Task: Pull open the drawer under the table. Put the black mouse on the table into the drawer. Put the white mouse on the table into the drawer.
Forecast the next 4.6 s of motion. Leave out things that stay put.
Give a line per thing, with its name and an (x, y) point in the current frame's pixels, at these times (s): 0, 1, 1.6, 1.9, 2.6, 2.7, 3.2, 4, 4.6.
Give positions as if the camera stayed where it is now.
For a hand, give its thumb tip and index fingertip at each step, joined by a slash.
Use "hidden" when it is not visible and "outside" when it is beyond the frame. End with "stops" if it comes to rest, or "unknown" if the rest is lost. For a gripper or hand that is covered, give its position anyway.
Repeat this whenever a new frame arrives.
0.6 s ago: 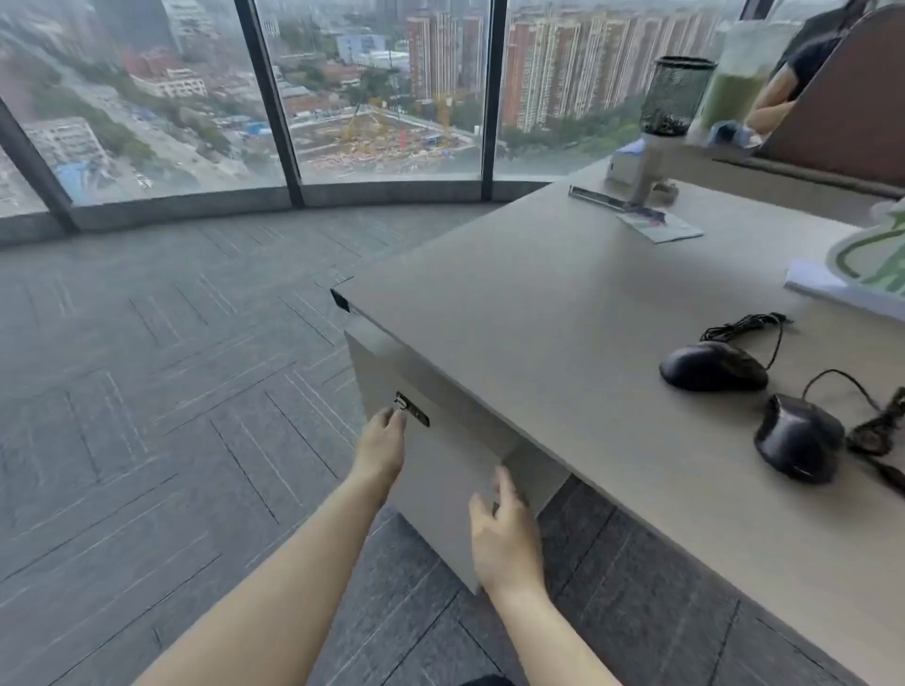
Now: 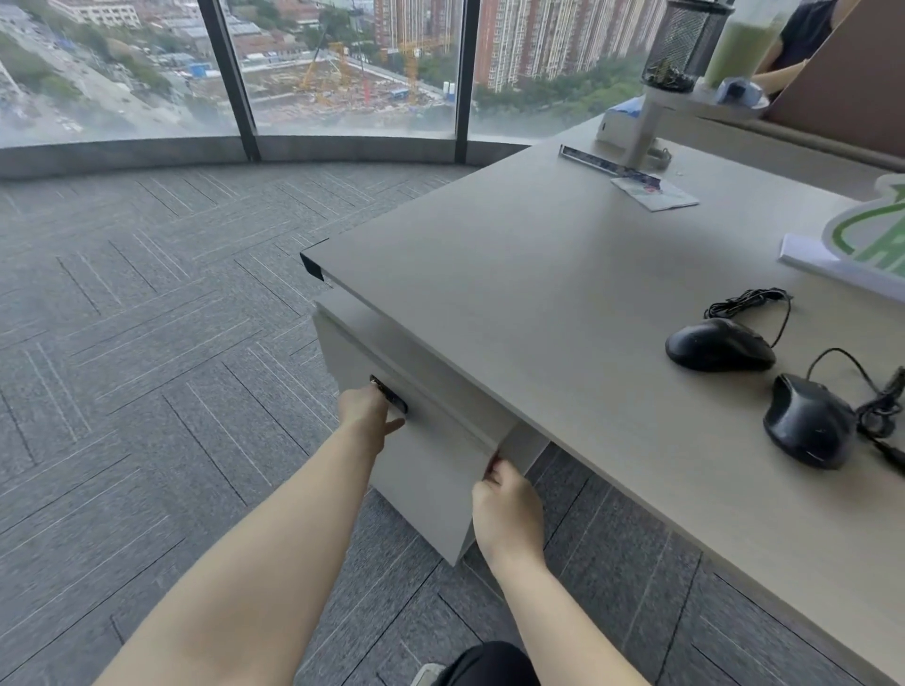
beige desk drawer: (410, 396) (281, 532) (307, 521) stops
black wired mouse: (720, 347) (720, 347) (720, 347) (738, 345) (528, 140) (423, 174) (304, 437) (297, 478) (297, 478)
black and gray wired mouse: (810, 420) (810, 420) (810, 420) (820, 412) (833, 241) (692, 255) (372, 435) (380, 488) (380, 488)
left hand: (384, 398)/(388, 389) (77, 602)/(92, 594) (688, 378)/(685, 329) (739, 367)/(731, 316) (549, 170)/(503, 92) (444, 204)/(398, 136) (310, 450)/(276, 425) (407, 340)/(420, 327) outside
right hand: (486, 491)/(469, 482) outside (780, 407)/(812, 363) (792, 419)/(794, 383) (760, 281)/(807, 160) (638, 293)/(658, 172) (363, 451)/(371, 405) (473, 364)/(448, 332) outside

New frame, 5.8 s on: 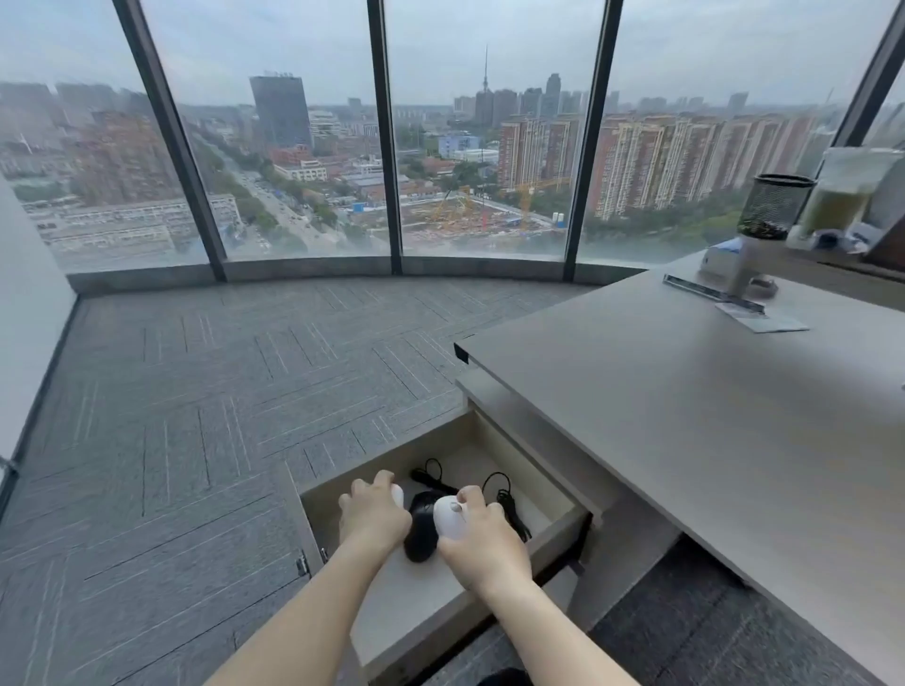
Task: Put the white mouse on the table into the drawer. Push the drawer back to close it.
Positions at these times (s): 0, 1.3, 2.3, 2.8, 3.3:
beige desk drawer: (438, 537) (432, 551) (501, 481) (523, 477) (523, 468)
white wireless mouse: (394, 496) (369, 579) (369, 579) hidden hidden
white wireless mouse: (450, 518) (437, 598) (437, 598) hidden hidden
left hand: (392, 502)/(388, 480) (308, 607)/(328, 582) (492, 514)/(484, 488) (534, 495)/(525, 471) (537, 495)/(531, 467)
right hand: (450, 538)/(456, 501) outside (539, 556)/(586, 543) (580, 516)/(617, 515) (583, 521)/(618, 519)

